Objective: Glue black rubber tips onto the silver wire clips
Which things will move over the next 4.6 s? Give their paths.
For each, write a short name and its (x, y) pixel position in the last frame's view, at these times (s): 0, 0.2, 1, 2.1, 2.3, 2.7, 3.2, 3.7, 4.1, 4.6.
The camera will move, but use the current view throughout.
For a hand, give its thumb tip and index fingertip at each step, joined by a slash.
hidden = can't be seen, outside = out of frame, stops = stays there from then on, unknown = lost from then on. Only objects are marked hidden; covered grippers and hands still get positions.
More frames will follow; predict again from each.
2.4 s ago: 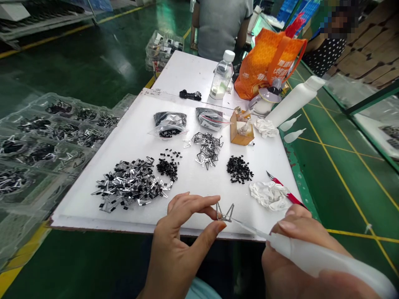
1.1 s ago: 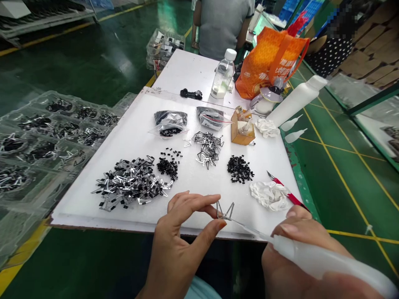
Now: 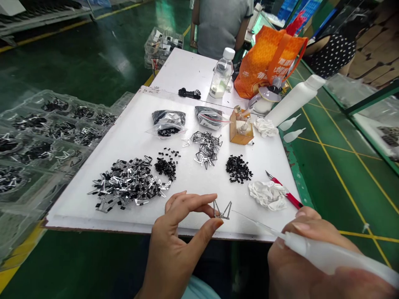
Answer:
small white glue bottle with long nozzle: (334, 259) (334, 261) (333, 262) (333, 259) (332, 261) (337, 240) (310, 202) (184, 162) (182, 165) (240, 203)
silver wire clip: (222, 213) (223, 213) (223, 212) (223, 212) (223, 211) (220, 209) (208, 229) (198, 234) (199, 234) (195, 198)
left hand: (216, 215)/(219, 198) (216, 215)/(220, 200) (216, 216)/(220, 201) (217, 214)/(221, 199) (218, 215)/(222, 200) (213, 211)/(215, 196) (203, 226)/(209, 213) (200, 238)/(205, 219) (197, 238)/(203, 222) (191, 198)/(193, 187)
right hand: outside/(293, 231) (396, 295)/(291, 234) outside/(295, 242) (378, 285)/(299, 237) (375, 287)/(294, 239) (355, 241)/(310, 225) (293, 192)/(299, 187) (180, 164)/(174, 163) (176, 163)/(172, 166) (229, 181)/(225, 182)

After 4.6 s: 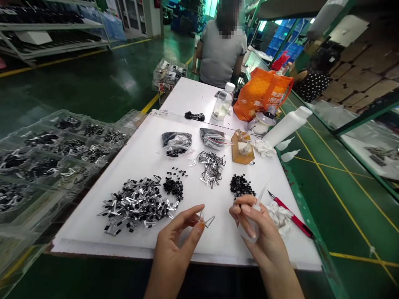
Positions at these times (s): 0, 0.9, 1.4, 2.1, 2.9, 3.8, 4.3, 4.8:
small white glue bottle with long nozzle: (251, 224) (274, 251) (273, 256) (268, 255) (272, 254) (271, 251) (271, 248) (266, 150)
silver wire clip: (206, 219) (224, 225) (230, 229) (239, 236) (246, 245) (248, 245) (245, 246) (225, 233)
black rubber tip: hidden (263, 231) (262, 238) (257, 240) (248, 245) (246, 247) (243, 247) (221, 232)
left hand: (203, 219)/(203, 208) (223, 227)/(216, 218) (225, 230)/(228, 224) (229, 239)/(240, 234) (233, 250)/(247, 250) (236, 248)/(249, 248) (231, 245)/(242, 250) (213, 232)/(220, 237)
right hand: (239, 203)/(234, 202) (262, 230)/(263, 229) (261, 239)/(262, 232) (256, 238)/(260, 242) (246, 243)/(247, 247) (254, 242)/(251, 233) (255, 235)/(248, 231) (246, 144)/(247, 145)

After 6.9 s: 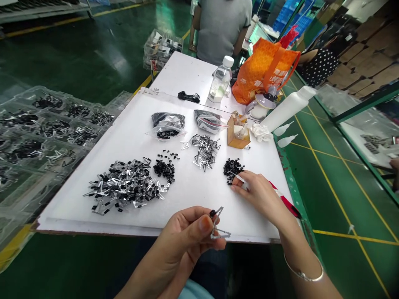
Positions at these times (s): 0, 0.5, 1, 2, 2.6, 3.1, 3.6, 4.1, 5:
small white glue bottle with long nozzle: (247, 187) (247, 186) (262, 217) (250, 236) (247, 234) (246, 232) (246, 231) (246, 228) (243, 199)
silver wire clip: (219, 226) (219, 228) (211, 209) (215, 207) (219, 212) (225, 217) (228, 214) (228, 213) (201, 202)
black rubber tip: (213, 213) (216, 217) (204, 202) (207, 207) (210, 213) hidden hidden hidden (192, 200)
black rubber tip: hidden hidden (261, 194) (249, 210) (241, 215) (230, 219) (228, 216) (229, 214) (209, 204)
left hand: (214, 210)/(207, 215) (214, 209)/(218, 211) (210, 202)/(213, 191) (216, 210)/(212, 190) (212, 220)/(218, 194) (212, 224)/(225, 204) (210, 222)/(227, 205) (211, 224)/(229, 206) (201, 204)/(199, 184)
right hand: (233, 186)/(234, 189) (233, 180)/(234, 185) (261, 187)/(252, 193) (255, 203)/(247, 205) (238, 213)/(241, 217) (226, 221)/(233, 221) (226, 219)/(235, 219) (226, 215)/(239, 210) (231, 177)/(221, 178)

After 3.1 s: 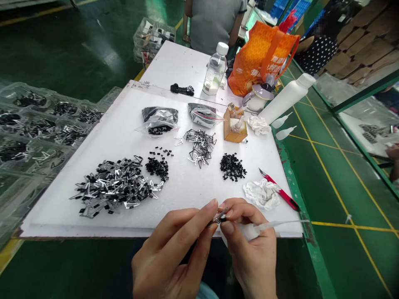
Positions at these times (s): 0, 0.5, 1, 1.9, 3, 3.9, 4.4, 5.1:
small white glue bottle with long nozzle: (242, 233) (242, 231) (242, 229) (238, 197) (239, 228) (246, 231) (273, 142) (278, 123)
silver wire clip: (218, 218) (222, 214) (223, 213) (192, 203) (215, 217) (218, 224) (202, 217) (192, 218)
black rubber tip: hidden hidden hidden (182, 201) (207, 222) (212, 227) (192, 221) (180, 226)
black rubber tip: (224, 219) (222, 217) (223, 214) (201, 205) (220, 218) (220, 226) (205, 219) (195, 218)
thin metal needle: (241, 117) (241, 117) (241, 117) (241, 117) (241, 117) (241, 117) (241, 117) (251, 116)
left hand: (206, 225)/(217, 204) (203, 222)/(220, 206) (204, 225)/(222, 206) (192, 205)/(189, 183) (204, 228)/(219, 205) (208, 230)/(222, 211) (192, 224)/(205, 210) (184, 221)/(194, 209)
right hand: (220, 222)/(228, 221) (220, 220)/(230, 220) (221, 215)/(234, 209) (225, 174)/(215, 175) (221, 221)/(226, 209) (228, 216)/(227, 219) (257, 128)/(254, 122) (266, 107)/(260, 115)

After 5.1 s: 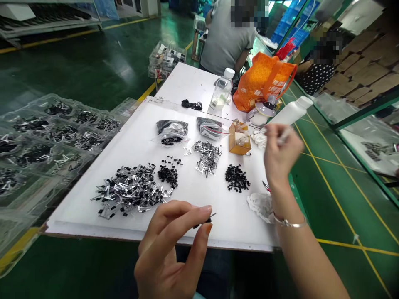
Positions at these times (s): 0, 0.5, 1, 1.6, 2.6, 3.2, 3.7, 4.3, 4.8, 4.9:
small white glue bottle with long nozzle: (281, 140) (281, 221) (298, 162) (250, 212) (257, 239) (257, 238) (247, 235) (239, 237) (243, 236) (243, 235)
silver wire clip: (206, 219) (210, 219) (208, 219) (211, 219) (229, 228) (229, 225) (222, 229) (154, 214) (120, 184) (119, 183)
black rubber tip: (196, 226) (201, 224) (198, 224) hidden (223, 229) (224, 226) (217, 230) (143, 216) hidden hidden
black rubber tip: (208, 220) (212, 220) (210, 219) (214, 220) (232, 229) (232, 228) (229, 231) (163, 215) hidden hidden
thin metal needle: (256, 133) (239, 213) (272, 143) (243, 129) stops
left hand: (197, 224)/(210, 210) (201, 223)/(216, 211) (200, 224)/(213, 210) (200, 225)/(215, 210) (219, 229)/(226, 223) (217, 228)/(224, 216) (209, 224)/(224, 218) (153, 214)/(151, 205) (128, 185)/(125, 179) (125, 184)/(123, 177)
right hand: (269, 126)/(264, 132) (296, 197)/(278, 207) (303, 141)/(290, 146) (227, 203)/(221, 203) (236, 225)/(235, 227) (236, 221)/(235, 225) (232, 219)/(229, 231) (229, 210)/(223, 214) (234, 209)/(229, 213) (234, 209)/(229, 213)

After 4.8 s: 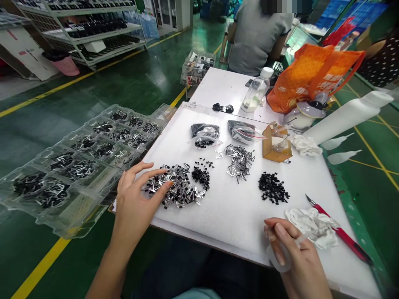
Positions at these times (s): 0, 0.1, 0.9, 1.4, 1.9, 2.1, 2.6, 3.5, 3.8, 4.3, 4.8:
small white glue bottle with long nozzle: (284, 252) (284, 251) (283, 252) (303, 223) (279, 208) (280, 212) (299, 227) (368, 258) (336, 255) (332, 260) outside
crumpled white tissue: (312, 227) (312, 227) (312, 227) (312, 227) (312, 227) (312, 227) (312, 227) (319, 230) (309, 223) (319, 233) (301, 208)
left hand: (170, 180)/(168, 175) (168, 179)/(165, 173) (183, 185)/(188, 174) (210, 183)/(211, 188) (209, 182)/(209, 187) (209, 182)/(210, 186) (214, 184)/(215, 189) (309, 212)/(300, 213) (304, 207)/(312, 223) (345, 243)/(330, 236) (304, 203)/(292, 198)
right hand: (273, 219)/(265, 223) (273, 219)/(265, 222) (270, 220)/(260, 223) (281, 208)/(276, 204) (266, 195)/(262, 196) (264, 201)/(260, 203) (280, 206)/(272, 208) (332, 226)/(323, 224) (310, 236)/(327, 203) (301, 250)/(321, 208) (332, 280)/(304, 268)

